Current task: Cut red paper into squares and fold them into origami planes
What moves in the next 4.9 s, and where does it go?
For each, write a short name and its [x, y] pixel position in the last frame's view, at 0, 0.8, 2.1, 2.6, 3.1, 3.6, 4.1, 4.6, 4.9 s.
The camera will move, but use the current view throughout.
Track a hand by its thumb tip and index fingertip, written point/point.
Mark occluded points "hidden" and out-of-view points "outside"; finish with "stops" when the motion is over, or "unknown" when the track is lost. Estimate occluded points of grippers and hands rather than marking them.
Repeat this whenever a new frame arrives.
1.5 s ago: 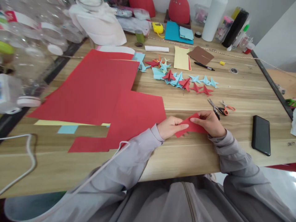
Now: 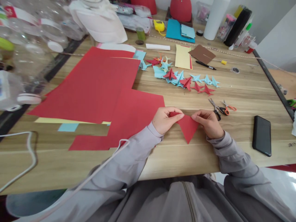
folded red paper piece: [187, 126] [183, 125] [196, 121] [195, 119] [194, 120] [195, 120] [191, 127] [187, 132] [193, 122]
left hand: [187, 115]/[184, 117] [179, 112]/[176, 112] [179, 118]/[179, 120] [184, 118]/[181, 117] [183, 117]/[180, 118] [178, 119]/[179, 119] [185, 119]/[184, 123] [185, 123]/[185, 128] [180, 118]/[181, 122]
right hand: [191, 116]/[193, 120] [194, 115]/[193, 116] [200, 108]/[203, 113] [200, 107]/[203, 113] [199, 108]/[201, 113] [198, 108]/[200, 113] [192, 114]/[194, 119] [186, 122]/[189, 122] [197, 111]/[200, 115]

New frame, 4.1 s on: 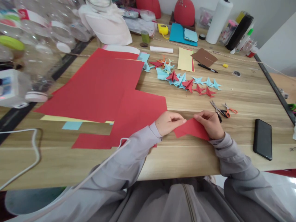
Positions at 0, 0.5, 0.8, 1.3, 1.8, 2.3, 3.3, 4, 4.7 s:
folded red paper piece: [192, 129] [188, 133] [194, 124] [194, 123] [193, 121] [193, 122] [179, 109] stops
left hand: [187, 121]/[185, 124] [186, 125]/[186, 129] [181, 119]/[182, 123] [178, 119]/[179, 122] [191, 116]/[187, 119] [192, 122]/[186, 121] [185, 110]/[180, 108] [187, 109]/[181, 111] [185, 107]/[178, 111]
right hand: [193, 116]/[195, 121] [188, 123]/[190, 124] [198, 113]/[201, 117] [199, 111]/[202, 114] [201, 111]/[202, 115] [186, 126]/[186, 122] [185, 124]/[189, 129] [225, 110]/[225, 106] [227, 114]/[228, 113]

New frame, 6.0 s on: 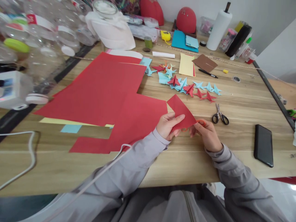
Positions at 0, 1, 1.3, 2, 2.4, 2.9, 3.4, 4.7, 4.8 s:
folded red paper piece: [181, 113] [183, 114] [186, 117] [177, 109] [181, 111] [177, 116] [177, 119] stops
orange-handled scissors: [198, 125] [194, 126] [191, 133] [192, 130] [195, 126] [194, 129] [195, 128] [197, 124] [197, 124]
left hand: [188, 115]/[186, 118] [189, 117]/[185, 122] [192, 119]/[188, 126] [182, 109]/[175, 114] [189, 118]/[182, 118] [189, 127]/[188, 126] [189, 121]/[187, 128] stops
right hand: [193, 122]/[191, 129] [195, 123]/[187, 125] [188, 135]/[188, 134] [200, 127]/[183, 130] [204, 123]/[190, 126] [203, 131]/[187, 133] [206, 128]/[190, 135] [203, 124]/[189, 133] [203, 123]/[188, 133]

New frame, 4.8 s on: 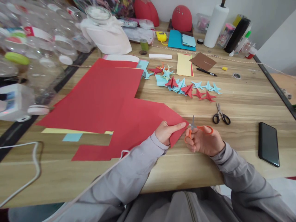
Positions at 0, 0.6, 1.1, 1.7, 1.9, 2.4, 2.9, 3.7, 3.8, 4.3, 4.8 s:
folded red paper piece: [175, 123] [175, 123] [174, 124] [177, 124] [178, 126] [178, 126] [178, 126] [179, 128] stops
orange-handled scissors: [195, 128] [201, 124] [197, 129] [195, 130] [196, 130] [196, 129] [197, 129] [197, 132] [197, 132] [198, 129] [198, 127]
left hand: [188, 123]/[185, 129] [187, 126]/[188, 126] [180, 111]/[187, 124] [186, 118]/[183, 137] [189, 123]/[189, 134] [189, 124]/[189, 130] [188, 123]/[187, 130] [186, 121]/[183, 131] [187, 122]/[183, 129] [189, 125]/[186, 130] [189, 124]/[187, 128]
right hand: [202, 126]/[188, 136] [208, 120]/[196, 130] [206, 126]/[192, 139] [202, 125]/[191, 137] [203, 125]/[191, 137] [204, 125]/[190, 138] [206, 126]/[190, 137] [205, 127]/[195, 143] [205, 127]/[194, 143] [206, 125]/[193, 135] [208, 124]/[197, 133]

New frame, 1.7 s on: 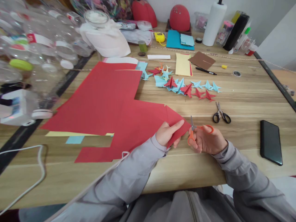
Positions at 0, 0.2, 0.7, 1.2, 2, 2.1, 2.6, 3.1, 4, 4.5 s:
folded red paper piece: [176, 124] [178, 126] [177, 126] [177, 126] [178, 128] [178, 130] [179, 130] [179, 130] [177, 126] [182, 134]
left hand: [185, 118]/[182, 137] [188, 123]/[188, 134] [188, 123]/[188, 130] [187, 123]/[187, 130] [185, 121]/[183, 131] [186, 122]/[183, 129] [188, 125]/[186, 130] [187, 124]/[186, 128] [187, 122]/[183, 135] [192, 131]/[194, 135]
right hand: [202, 125]/[191, 137] [202, 124]/[190, 137] [204, 125]/[189, 138] [205, 125]/[190, 137] [204, 127]/[194, 143] [204, 127]/[194, 143] [205, 125]/[193, 135] [207, 124]/[196, 133] [204, 124]/[195, 136] [205, 126]/[188, 133]

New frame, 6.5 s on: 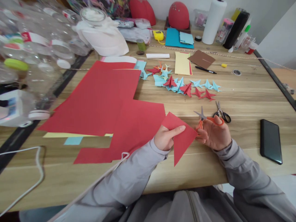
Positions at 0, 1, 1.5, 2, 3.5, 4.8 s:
folded red paper piece: [180, 135] [177, 125] [186, 141] [187, 149] [187, 141] [189, 141]
orange-handled scissors: [205, 119] [201, 129] [200, 130] [200, 134] [199, 130] [200, 128]
left hand: [186, 127]/[182, 127] [182, 118]/[188, 122] [190, 129]/[192, 133] [196, 143]/[198, 136] [187, 129]/[188, 131] [189, 130]/[188, 132]
right hand: [212, 118]/[200, 126] [207, 124]/[200, 138] [205, 126]/[197, 138] [208, 129]/[201, 154] [205, 127]/[196, 135] [203, 121]/[190, 133]

